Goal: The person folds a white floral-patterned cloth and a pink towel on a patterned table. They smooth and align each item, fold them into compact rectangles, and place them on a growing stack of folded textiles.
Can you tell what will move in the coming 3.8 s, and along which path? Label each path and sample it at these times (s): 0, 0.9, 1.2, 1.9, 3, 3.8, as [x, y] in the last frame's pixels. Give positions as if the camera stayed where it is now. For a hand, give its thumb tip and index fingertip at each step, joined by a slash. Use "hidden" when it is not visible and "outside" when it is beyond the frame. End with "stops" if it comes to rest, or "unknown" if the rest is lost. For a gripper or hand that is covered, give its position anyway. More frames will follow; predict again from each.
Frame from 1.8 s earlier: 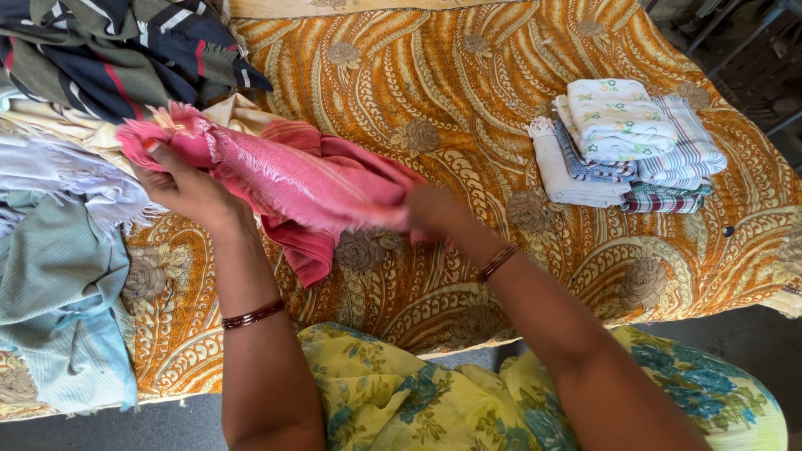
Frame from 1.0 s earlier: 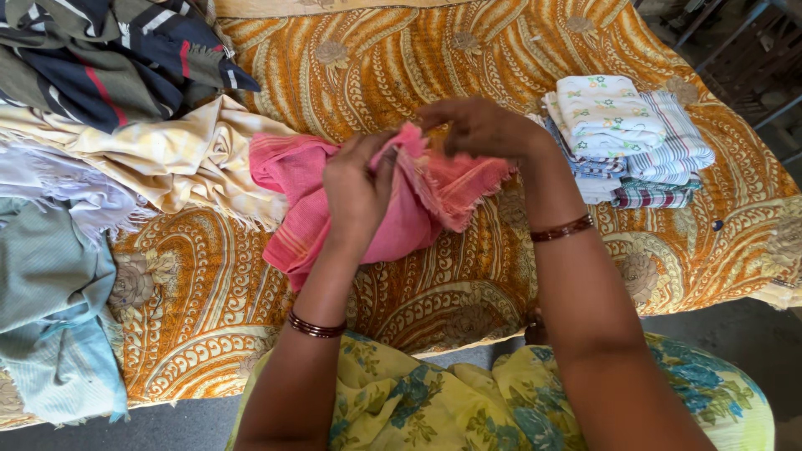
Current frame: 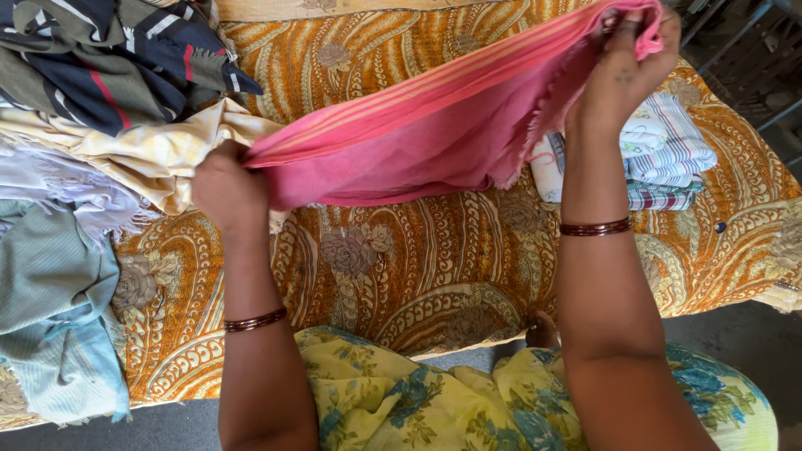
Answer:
pink towel: [432, 135] [406, 159] [391, 177] [395, 182] [430, 195] [435, 188]
left hand: [243, 162]/[245, 152] [207, 132]/[210, 128] [266, 137]/[274, 138] [374, 173]/[363, 155] [309, 211]/[320, 193] [249, 184]/[243, 173]
right hand: [632, 14]/[641, 13] [609, 57]/[608, 64] [521, 119]/[541, 108] [415, 122]/[405, 122] [555, 133]/[556, 121] [630, 117]/[616, 117]

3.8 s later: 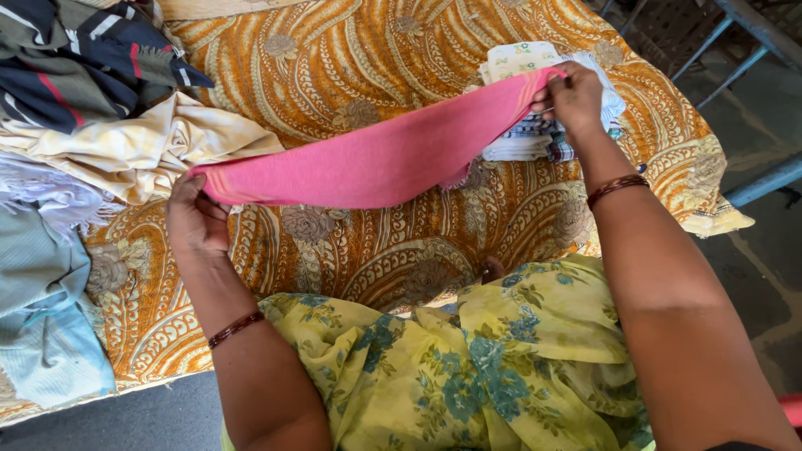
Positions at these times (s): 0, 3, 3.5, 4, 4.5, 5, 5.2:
pink towel: [382, 159] [341, 16] [354, 175] [351, 183] [356, 171] [341, 139] [333, 119]
left hand: [201, 172]/[195, 162] [75, 52]/[95, 53] [193, 272]/[209, 272] [205, 311]/[212, 306] [170, 225]/[179, 221] [190, 102]/[196, 101] [181, 66]/[184, 63]

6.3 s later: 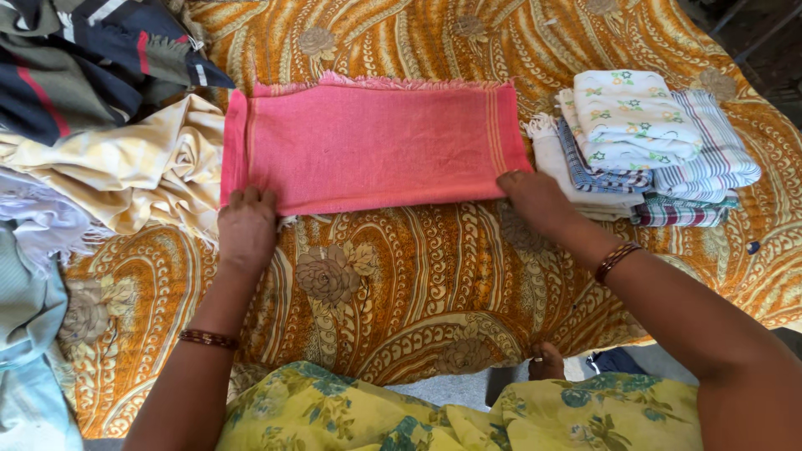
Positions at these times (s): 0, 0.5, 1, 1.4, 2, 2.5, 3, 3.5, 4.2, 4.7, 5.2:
pink towel: [373, 145] [371, 150] [369, 191] [384, 162] [385, 178] [387, 234] [385, 235] [382, 228] stops
left hand: [275, 217]/[263, 203] [240, 184]/[235, 180] [352, 247]/[337, 206] [245, 214]/[237, 206] [110, 156]/[106, 160] [243, 217]/[203, 200] [261, 247]/[227, 256] [255, 260]/[233, 252] [407, 238]/[393, 215] [374, 245]/[338, 213] [341, 201]/[328, 188]
right hand: [515, 195]/[506, 183] [541, 124]/[539, 118] [547, 131]/[542, 124] [575, 112]/[565, 102] [640, 53]/[644, 39] [487, 167]/[498, 132] [436, 232]/[440, 196] [436, 232]/[440, 197] [410, 229]/[417, 199] [448, 224]/[464, 190] [410, 193]/[417, 161]

